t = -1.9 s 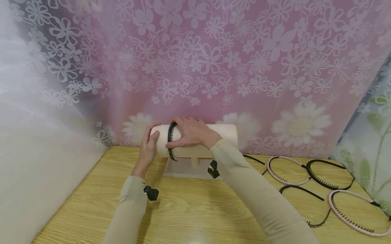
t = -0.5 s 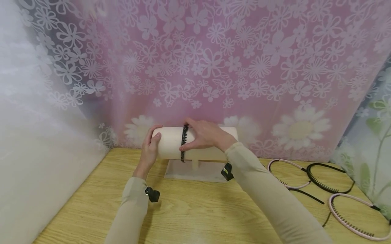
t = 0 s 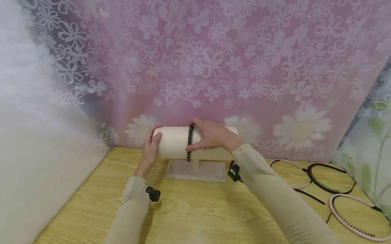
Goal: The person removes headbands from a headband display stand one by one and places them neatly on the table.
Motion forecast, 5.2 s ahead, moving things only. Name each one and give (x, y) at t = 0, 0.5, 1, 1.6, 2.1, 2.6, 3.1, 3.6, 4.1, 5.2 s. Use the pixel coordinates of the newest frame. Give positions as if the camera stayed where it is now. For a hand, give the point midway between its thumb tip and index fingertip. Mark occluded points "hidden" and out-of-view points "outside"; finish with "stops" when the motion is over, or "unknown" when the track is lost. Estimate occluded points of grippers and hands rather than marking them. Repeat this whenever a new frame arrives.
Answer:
black toothed headband: (190, 142) (195, 142) (198, 142) (202, 142) (205, 142) (207, 142) (209, 142) (213, 142) (216, 142) (221, 143)
right hand: (192, 138) (197, 137) (200, 137) (203, 137) (206, 137) (208, 137) (210, 137) (213, 138) (216, 138) (221, 138)

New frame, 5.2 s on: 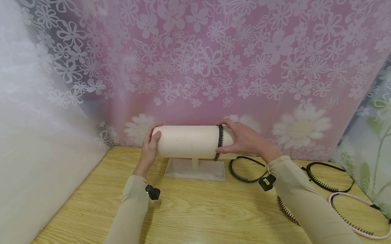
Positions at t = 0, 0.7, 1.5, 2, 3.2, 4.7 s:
black toothed headband: (221, 142) (225, 142) (230, 142) (232, 142) (234, 140) (245, 138)
right hand: (220, 137) (225, 137) (230, 138) (232, 138) (238, 145) (252, 148)

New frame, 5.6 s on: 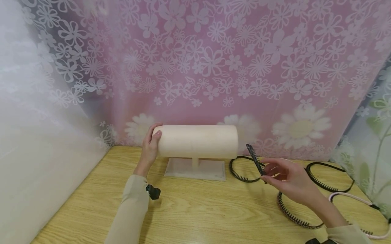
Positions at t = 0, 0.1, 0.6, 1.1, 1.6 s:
black toothed headband: (255, 161) (255, 164) (254, 179) (250, 189) hidden
right hand: (264, 171) (264, 174) (260, 190) (254, 201) unknown

